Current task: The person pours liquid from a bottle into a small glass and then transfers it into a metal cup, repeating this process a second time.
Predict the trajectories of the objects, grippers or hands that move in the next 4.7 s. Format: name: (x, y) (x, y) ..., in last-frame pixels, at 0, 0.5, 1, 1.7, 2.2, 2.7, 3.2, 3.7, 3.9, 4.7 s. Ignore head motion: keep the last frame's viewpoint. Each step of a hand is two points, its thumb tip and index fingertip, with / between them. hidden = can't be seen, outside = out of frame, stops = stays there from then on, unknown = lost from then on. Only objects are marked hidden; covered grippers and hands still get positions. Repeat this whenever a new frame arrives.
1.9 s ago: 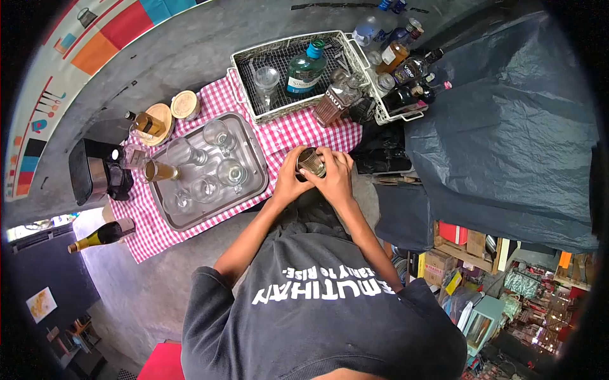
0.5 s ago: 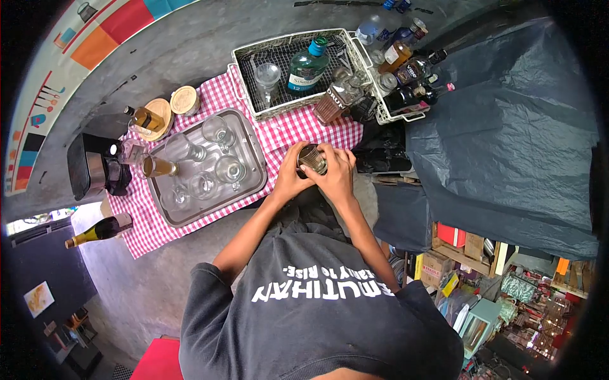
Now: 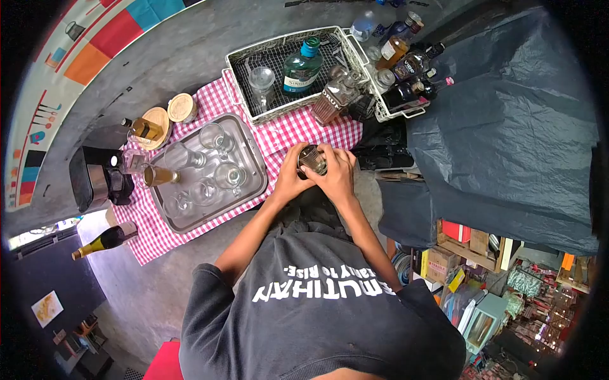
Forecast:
small clear shot glass: (314, 161) (316, 155) (318, 153) (324, 156) (328, 153) (330, 152) (326, 151) (318, 152) (317, 151) (303, 137)
metal cup: (305, 161) (307, 157) (308, 154) (306, 150) (294, 144) (283, 132) (282, 127) stops
left hand: (319, 178)/(305, 143) (320, 174)/(308, 139) (319, 170)/(307, 136) (316, 166)/(302, 134) (305, 157)/(284, 130) (292, 144)/(272, 120) (291, 139)/(266, 113) (314, 175)/(305, 140) (321, 169)/(312, 139) (314, 143)/(295, 127)
right hand: (306, 168)/(319, 148) (307, 164)/(321, 143) (309, 161)/(322, 142) (314, 163)/(327, 149) (317, 158)/(332, 144) (320, 155)/(337, 142) (317, 156)/(331, 141) (311, 162)/(320, 143) (311, 161)/(318, 141) (351, 121)/(356, 114)

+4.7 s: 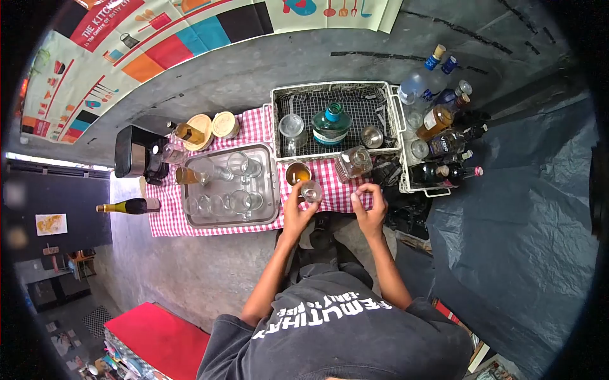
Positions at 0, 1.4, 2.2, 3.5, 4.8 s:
small clear shot glass: (310, 193) (321, 174) (315, 175) (337, 190) (339, 196)
square DRUM whisky bottle: (353, 163) (357, 160) (359, 187) (365, 225) (369, 241)
left hand: (319, 201)/(306, 181) (330, 180)/(318, 162) (327, 181)/(311, 163) (344, 202)/(338, 177) (341, 207)/(341, 183)
right hand: (353, 194)/(361, 189) (335, 167)/(368, 155) (349, 194)/(362, 171) (360, 235)/(364, 207) (362, 250)/(364, 229)

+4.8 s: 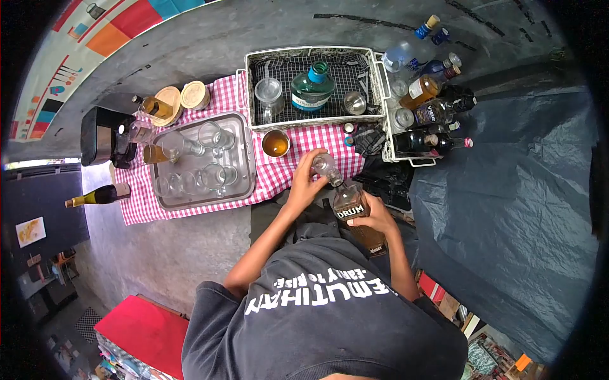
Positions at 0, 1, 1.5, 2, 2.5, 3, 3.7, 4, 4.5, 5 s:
small clear shot glass: (323, 164) (325, 162) (324, 163) (324, 165) (326, 167) (327, 166) (324, 166) (323, 166) (322, 163) (309, 158)
left hand: (325, 177)/(324, 150) (329, 174)/(328, 149) (328, 174)/(324, 150) (331, 176)/(326, 153) (330, 178)/(328, 155) (332, 179)/(329, 154) (330, 177)/(326, 153) (329, 177)/(324, 151) (328, 175)/(323, 151) (322, 167)/(310, 144)
right hand: (349, 223)/(350, 199) (352, 220)/(354, 197) (350, 221)/(353, 197) (351, 223)/(354, 198) (353, 223)/(354, 199) (355, 224)/(355, 199) (352, 223)/(354, 199) (351, 222)/(353, 197) (351, 220)/(351, 195) (349, 211)/(347, 184)

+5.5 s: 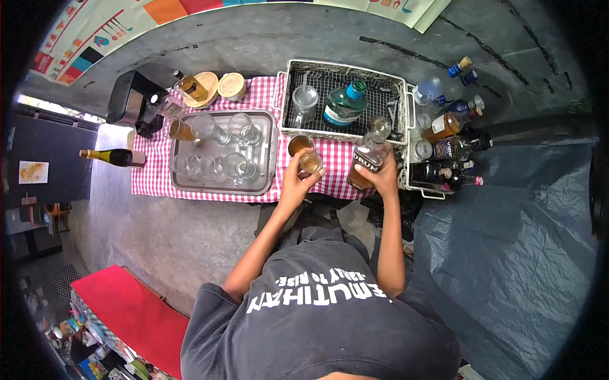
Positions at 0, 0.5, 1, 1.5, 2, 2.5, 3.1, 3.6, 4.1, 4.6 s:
small clear shot glass: (310, 163) (304, 162) (306, 161) (306, 159) (304, 174) (320, 178) (326, 176) (325, 173) (312, 169) (294, 167)
metal cup: (300, 146) (300, 146) (300, 146) (300, 146) (300, 146) (301, 147) (301, 151) (300, 153) (298, 158) (288, 165)
square DRUM whisky bottle: (368, 159) (355, 144) stops
left hand: (323, 173)/(312, 151) (318, 170)/(306, 149) (320, 170)/(310, 148) (314, 171)/(306, 149) (305, 187)/(304, 164) (294, 164)/(291, 139) (307, 164)/(298, 135) (305, 165)/(296, 134) (299, 177)/(295, 139) (290, 188)/(291, 149)
right hand: (357, 166)/(371, 142) (346, 150)/(359, 128) (346, 161)/(358, 130) (343, 182)/(365, 167) (293, 179)/(316, 165) (306, 176)/(327, 173) (313, 178)/(335, 170) (311, 177)/(329, 165) (297, 173)/(320, 160) (281, 173)/(306, 160)

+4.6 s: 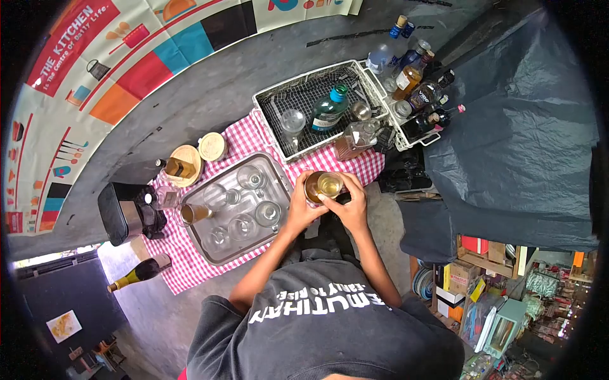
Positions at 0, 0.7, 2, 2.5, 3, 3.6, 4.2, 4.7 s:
small clear shot glass: (329, 185) (324, 201) stops
metal cup: (314, 187) (316, 201) stops
left hand: (330, 204)/(311, 172) (327, 213)/(311, 183) (329, 215)/(315, 184) stops
right hand: (322, 197)/(334, 174) (318, 210)/(329, 188) (320, 210)/(330, 191) (322, 211)/(332, 192) (320, 212)/(331, 193) stops

